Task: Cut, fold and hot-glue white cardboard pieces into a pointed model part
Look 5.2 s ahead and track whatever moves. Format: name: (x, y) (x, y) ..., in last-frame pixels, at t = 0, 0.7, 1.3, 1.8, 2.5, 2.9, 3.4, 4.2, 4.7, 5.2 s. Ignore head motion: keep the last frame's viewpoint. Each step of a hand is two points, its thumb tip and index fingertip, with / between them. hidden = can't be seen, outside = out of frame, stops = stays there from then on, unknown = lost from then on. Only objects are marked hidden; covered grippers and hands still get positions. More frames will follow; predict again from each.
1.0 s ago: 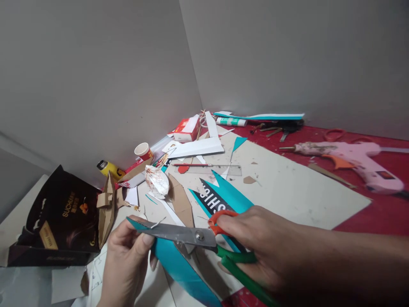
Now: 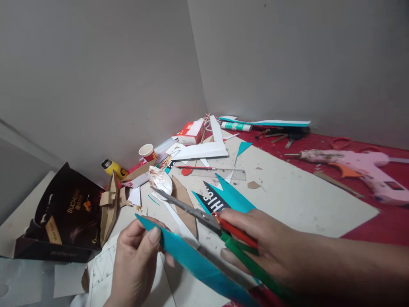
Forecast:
scissors with orange and green handles: (216, 229) (217, 225) (254, 164) (258, 172) (264, 172) stops
leaf-shaped white and teal cardboard piece: (190, 259) (159, 226) (176, 211) (193, 213) (153, 225) (196, 226) (209, 224) (212, 216) stops
multi-pronged white and teal cardboard piece printed FASHION: (222, 202) (222, 202) (222, 202) (222, 202) (211, 188) (214, 218) (229, 223) stops
left hand: (158, 229)/(162, 233) (139, 226)/(137, 220) (175, 254)/(191, 243) (192, 271)/(212, 255) (155, 295)/(162, 266) (219, 257)/(224, 252) (235, 259)/(232, 245) (251, 289)/(236, 245) (248, 286)/(236, 242) (239, 284)/(235, 242)
right hand: (220, 247)/(227, 245) (223, 245)/(234, 242) (264, 176)/(276, 172) (265, 189)/(266, 178) (239, 193)/(225, 181) (226, 260)/(213, 239) (240, 202)/(231, 195) (229, 206)/(212, 189) stops

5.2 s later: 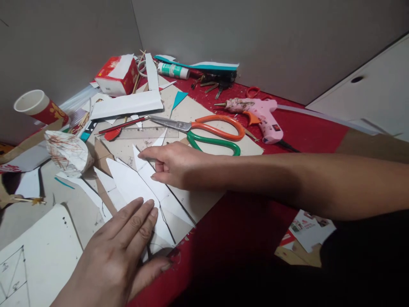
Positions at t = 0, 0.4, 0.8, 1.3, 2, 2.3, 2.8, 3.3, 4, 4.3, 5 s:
leaf-shaped white and teal cardboard piece: (136, 191) (136, 190) (134, 189) (136, 203) (139, 203) (139, 203) (141, 201) (120, 197) (125, 198) (134, 191) (133, 206)
multi-pronged white and teal cardboard piece printed FASHION: (157, 192) (157, 192) (157, 192) (128, 217) (132, 212) (129, 214) (126, 218) (163, 236) stops
left hand: (160, 254)/(158, 214) (159, 252)/(159, 211) (157, 261)/(158, 214) (110, 211)/(111, 201) (124, 181)/(111, 180) (126, 171)/(120, 167) (116, 167)/(106, 162) (89, 175)/(83, 160) (120, 183)/(123, 177) (126, 184)/(126, 166) (115, 182)/(124, 198)
right hand: (155, 175)/(138, 160) (155, 175)/(140, 161) (155, 203)/(162, 206) (157, 201)/(158, 208) (160, 203)/(166, 209) (163, 201)/(167, 209) (147, 183)/(144, 179) (121, 184)/(139, 188) (133, 192)/(150, 200) (139, 188)/(155, 191) (128, 191)/(152, 191)

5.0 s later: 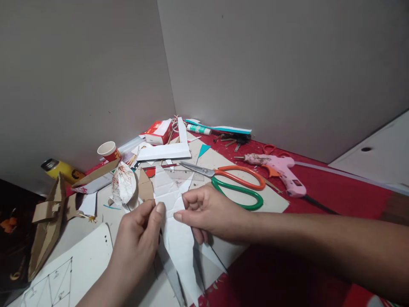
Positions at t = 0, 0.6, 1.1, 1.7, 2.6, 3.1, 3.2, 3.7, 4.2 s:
leaf-shaped white and teal cardboard piece: (175, 230) (176, 240) (181, 247) (181, 247) (185, 257) (175, 235) (177, 236) (174, 222) (174, 211)
left hand: (166, 209)/(167, 223) (165, 208)/(158, 233) (168, 213)/(159, 236) (167, 212)/(156, 237) (171, 218)/(167, 238) (169, 210)/(156, 234) (172, 216)/(155, 237) (167, 212)/(155, 240) (172, 214)/(163, 242)
right hand: (172, 217)/(190, 221) (174, 215)/(189, 220) (177, 218)/(190, 224) (177, 214)/(184, 216) (178, 217)/(195, 224) (180, 222)/(194, 231) (181, 221)/(195, 226) (180, 221)/(191, 227) (178, 217)/(190, 221)

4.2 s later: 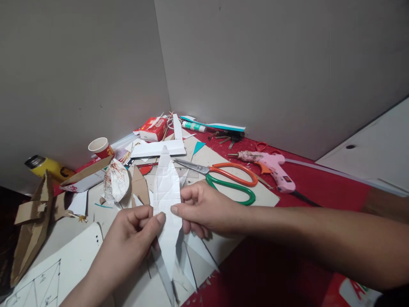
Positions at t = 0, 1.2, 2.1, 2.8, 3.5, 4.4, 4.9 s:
leaf-shaped white and teal cardboard piece: (168, 209) (169, 199) (169, 228) (168, 232) (172, 245) (175, 239) (172, 231)
multi-pronged white and teal cardboard piece printed FASHION: (189, 244) (189, 244) (156, 244) (152, 242) (189, 236) (195, 233) (189, 226)
left hand: (166, 212)/(156, 241) (163, 215)/(148, 246) (145, 210)/(137, 221) (150, 196)/(150, 197) (164, 209)/(160, 207) (181, 219)/(175, 202) (174, 215)/(170, 199)
right hand: (172, 215)/(184, 219) (175, 224)/(187, 232) (173, 219)/(192, 238) (173, 230)/(186, 245) (176, 180)/(175, 171) (169, 190)/(176, 187) (168, 189)/(170, 191)

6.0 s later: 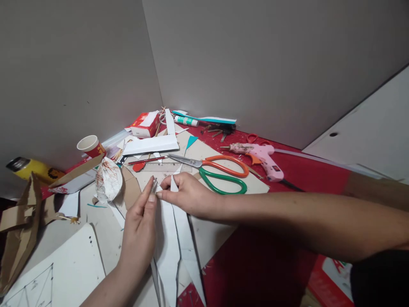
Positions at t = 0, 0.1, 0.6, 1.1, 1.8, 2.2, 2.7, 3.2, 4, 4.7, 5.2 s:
multi-pronged white and teal cardboard piece printed FASHION: (181, 235) (182, 234) (182, 231) (179, 236) (180, 240) (180, 243) (182, 245) (183, 247) (186, 249) (158, 252) (156, 252)
left hand: (156, 193)/(152, 178) (156, 193)/(152, 178) (163, 200)/(149, 176) (158, 201)/(143, 178) (153, 203)/(138, 180) (157, 201)/(143, 181) (144, 193)/(145, 184) (147, 193)/(146, 184) (136, 193)/(146, 181) (142, 195)/(146, 181) (147, 194)/(148, 182)
right hand: (159, 194)/(166, 199) (159, 194)/(165, 199) (157, 193)/(163, 196) (166, 208)/(160, 203) (163, 205)/(153, 179) (160, 204)/(152, 181) (160, 202)/(151, 184) (160, 203)/(152, 185) (157, 206)/(151, 185) (152, 219)/(152, 185) (153, 219)/(152, 187)

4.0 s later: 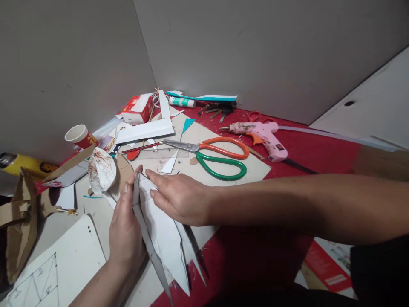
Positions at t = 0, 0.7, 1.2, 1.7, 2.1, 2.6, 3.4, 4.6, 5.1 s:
leaf-shaped white and teal cardboard piece: (164, 232) (167, 233) (168, 234) (166, 235) (138, 216) (140, 218) (116, 209) (117, 204) (118, 202)
multi-pronged white and teal cardboard piece printed FASHION: (181, 235) (154, 239) (152, 239) (150, 240) (128, 232) (146, 195) (121, 194) (127, 224) (128, 221)
left hand: (126, 183)/(138, 170) (133, 185)/(138, 170) (139, 183)/(140, 171) (136, 182)/(137, 170) (102, 174)/(104, 159) (104, 183)/(107, 166) (70, 181)/(73, 164) (79, 183)/(79, 168) (81, 182)/(80, 169)
right hand: (150, 195)/(145, 174) (146, 208)/(146, 174) (147, 208)/(145, 175) (146, 204)/(143, 170) (147, 207)/(129, 186) (146, 205)/(147, 212) (130, 249)/(131, 187) (136, 238)/(138, 194) (137, 234)/(135, 193)

